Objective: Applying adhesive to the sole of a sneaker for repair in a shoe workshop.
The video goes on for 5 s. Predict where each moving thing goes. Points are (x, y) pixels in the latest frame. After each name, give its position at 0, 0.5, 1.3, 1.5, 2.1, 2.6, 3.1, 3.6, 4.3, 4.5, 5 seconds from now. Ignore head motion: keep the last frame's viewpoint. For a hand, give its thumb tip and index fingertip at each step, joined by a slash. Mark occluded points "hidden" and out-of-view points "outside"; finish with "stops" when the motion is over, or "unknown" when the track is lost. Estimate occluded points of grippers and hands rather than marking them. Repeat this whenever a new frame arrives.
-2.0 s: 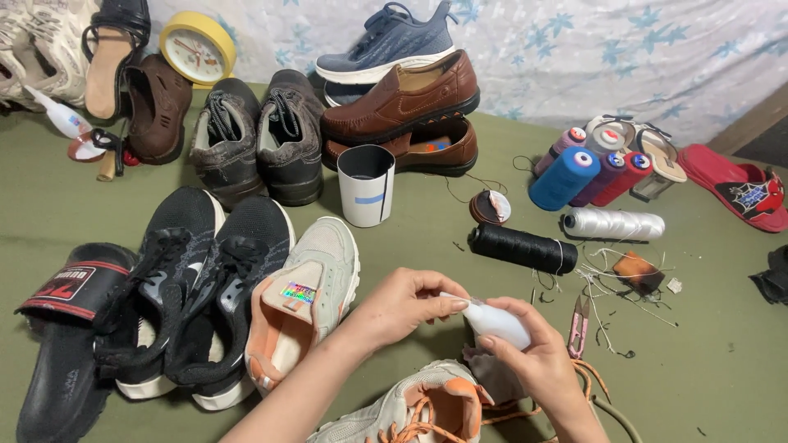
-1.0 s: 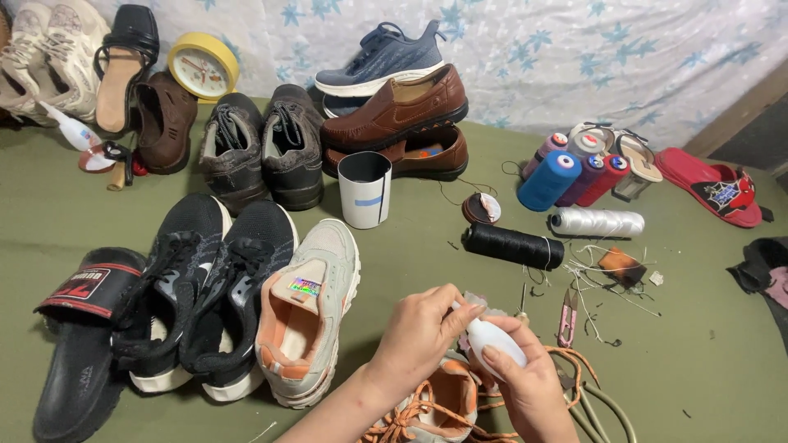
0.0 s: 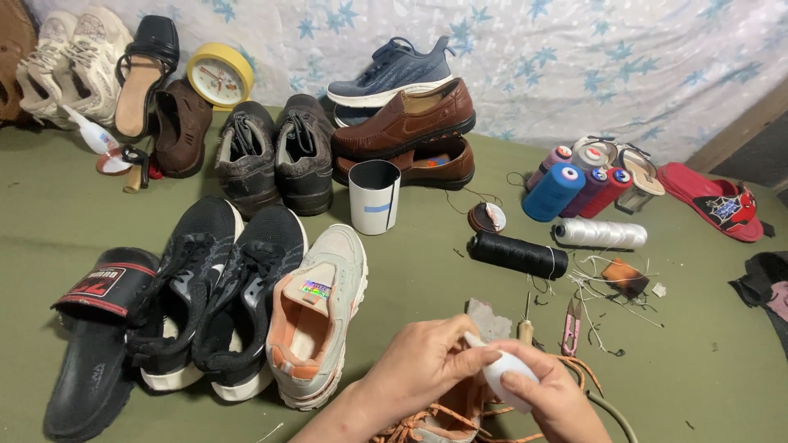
small white glue bottle: (506, 372) (535, 210) (527, 216) stops
grey sneaker with orange laces: (441, 421) (441, 421) (422, 394) (410, 401) (413, 326) (453, 307) (470, 264) (411, 287) (434, 296) (435, 296) (437, 306)
left hand: (491, 354)/(471, 355) (402, 406)/(387, 338) (384, 426)/(389, 376) (394, 435)/(380, 379) (425, 356)/(386, 299) (429, 357)/(421, 297) (404, 344)/(382, 254) (385, 329)/(398, 315) (418, 361)/(402, 314) stops
right hand: (505, 381)/(489, 352) (526, 210)/(547, 203) (518, 226)/(554, 206) (547, 235)/(573, 215) (484, 369)/(494, 315) (499, 335)/(494, 305) (493, 314)/(505, 276) (436, 357)/(447, 297) (455, 353)/(447, 332) (459, 354)/(453, 342) (443, 354)/(432, 344)

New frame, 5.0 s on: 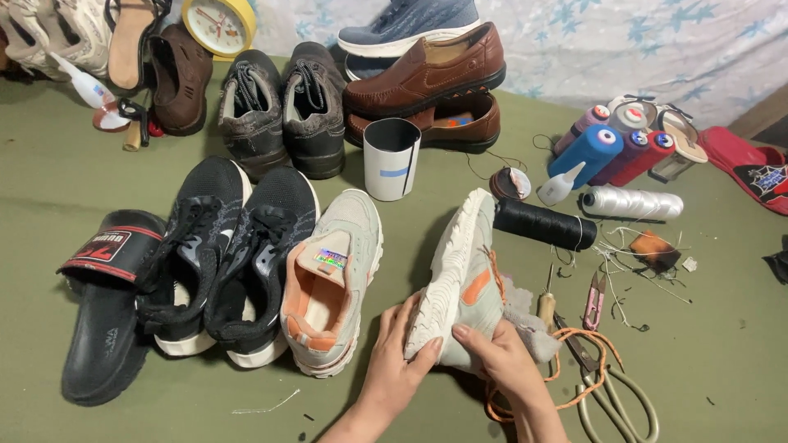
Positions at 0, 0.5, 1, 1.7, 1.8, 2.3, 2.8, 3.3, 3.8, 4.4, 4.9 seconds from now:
grey sneaker with orange laces: (463, 285) (454, 288) (457, 291) (459, 288) (461, 286) (454, 286) (453, 285) (458, 284) (455, 290) (447, 277) (472, 293)
awl with wooden handle: (545, 305) (545, 305) (573, 312) (520, 323) (492, 323) (523, 300) (483, 327) (485, 360) (567, 383) (527, 346) (606, 326)
left hand: (436, 343)/(420, 296) (419, 338)/(410, 294) (415, 335)/(415, 296) (425, 351)/(419, 299) (429, 350)/(421, 298) (426, 352)/(419, 297) (426, 348)/(418, 296) (427, 347)/(419, 296) (422, 341)/(407, 294) (457, 365)/(394, 296) (492, 369)/(479, 342)
right hand: (463, 333)/(451, 321) (578, 315)/(576, 306) (577, 298)/(589, 277) (534, 324)/(534, 307) (491, 322)/(492, 313) (537, 295)/(538, 290) (492, 316)/(491, 313) (478, 355)/(489, 355) (574, 364)/(585, 358) (506, 339)/(514, 334) (563, 319)/(591, 304)

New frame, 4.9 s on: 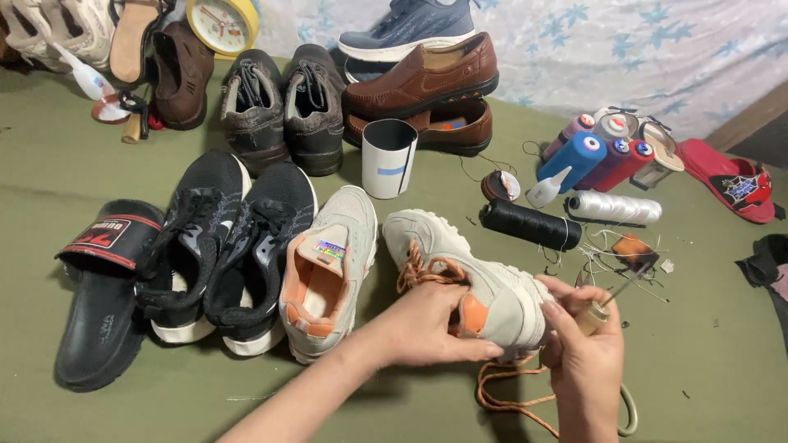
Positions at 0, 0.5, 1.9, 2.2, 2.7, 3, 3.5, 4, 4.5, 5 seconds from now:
grey sneaker with orange laces: (470, 283) (469, 272) (437, 315) (433, 312) (427, 302) (424, 301) (435, 307) (431, 309) (440, 306) (440, 307)
awl with wooden handle: (593, 315) (660, 351) (567, 379) (524, 377) (493, 331) (495, 339) (542, 360) (515, 357) (551, 394) (550, 267)
left hand: (489, 351)/(476, 328) (481, 305)/(492, 289) (450, 370)/(455, 344) (451, 366)/(459, 342) (446, 368)/(456, 366) (444, 363)/(452, 364) (444, 362)/(453, 346) (445, 363)/(454, 350) (459, 376)/(450, 384) (470, 404)/(459, 372)
right hand: (554, 309)/(580, 296) (728, 367)/(686, 333) (605, 371)/(602, 364) (554, 344)/(539, 326) (484, 305)/(475, 280) (484, 311)/(477, 287) (562, 334)/(574, 311) (519, 329)/(526, 306) (572, 373)/(579, 359) (542, 265)/(533, 252)

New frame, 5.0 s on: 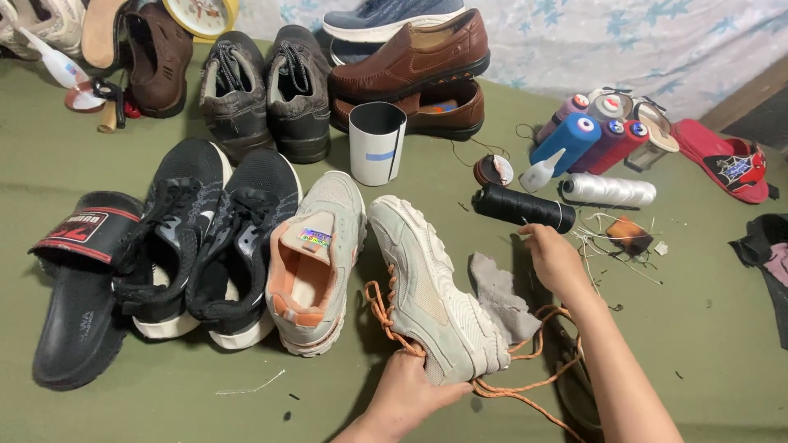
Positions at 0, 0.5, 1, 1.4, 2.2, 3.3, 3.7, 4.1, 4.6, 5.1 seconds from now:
grey sneaker with orange laces: (431, 293) (429, 286) (405, 268) (398, 281) (444, 277) (451, 282) (451, 284) (448, 282) (436, 280) (438, 280)
left hand: (462, 388)/(451, 356) (457, 369)/(456, 351) (449, 345)/(437, 337) (399, 361)/(379, 319) (420, 357)/(403, 298) (420, 339)/(408, 303) (422, 340)/(407, 302) (426, 347)/(402, 295) (404, 340)/(380, 297) (405, 341)/(383, 297)
right hand: (534, 247)/(524, 234) (484, 363)/(488, 304) (447, 368)/(475, 321) (403, 366)/(427, 312) (470, 337)/(473, 319) (456, 335)/(450, 320) (460, 319)/(453, 306) (454, 323)/(447, 308) (432, 326)/(424, 310) (438, 322)/(431, 304)

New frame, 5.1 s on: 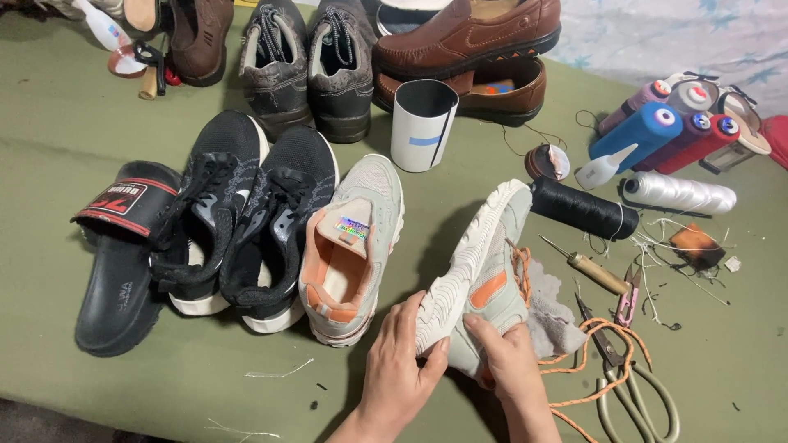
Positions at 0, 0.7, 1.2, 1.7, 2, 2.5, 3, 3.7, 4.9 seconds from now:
grey sneaker with orange laces: (480, 281) (483, 283) (482, 286) (471, 286) (462, 287) (481, 280) stops
left hand: (442, 344)/(421, 295) (447, 343)/(426, 294) (380, 399)/(383, 386) outside outside/(359, 399) (318, 437)/(264, 415) (442, 338)/(437, 303) (449, 328)/(437, 295) (457, 309)/(435, 287)
right hand: (475, 323)/(469, 302) (479, 319)/(469, 300) (480, 324)/(471, 303) (464, 320)/(457, 300) (456, 339)/(450, 321) (465, 340)/(462, 314) (470, 344)/(461, 323) (465, 345)/(456, 329) (609, 320)/(610, 308)

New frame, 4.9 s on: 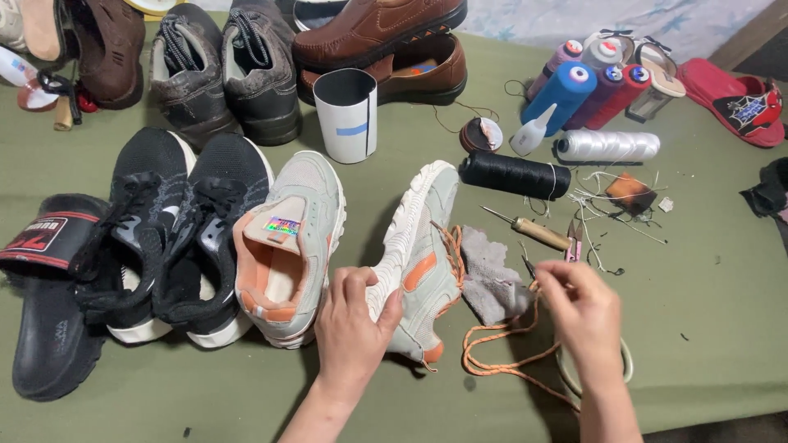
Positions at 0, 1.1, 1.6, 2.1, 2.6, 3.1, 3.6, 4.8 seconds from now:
large scissors with pale green handles: (569, 363) (569, 363) (569, 363) (590, 323) (787, 320) (689, 294) (641, 349) (653, 355)
left hand: (395, 294)/(369, 276) (391, 295)/(366, 275) (393, 296)/(368, 278) (392, 294)/(366, 277) (393, 296)/(368, 278) (392, 300)/(367, 282) (570, 308)/(548, 275) (541, 301)/(539, 305)
right hand: (541, 280)/(541, 269) (560, 238)/(555, 242) (607, 330)/(618, 325) (613, 368)/(616, 333) (763, 345)/outside (653, 325)/(719, 298) (625, 380)/(673, 317) (628, 387)/(672, 326)

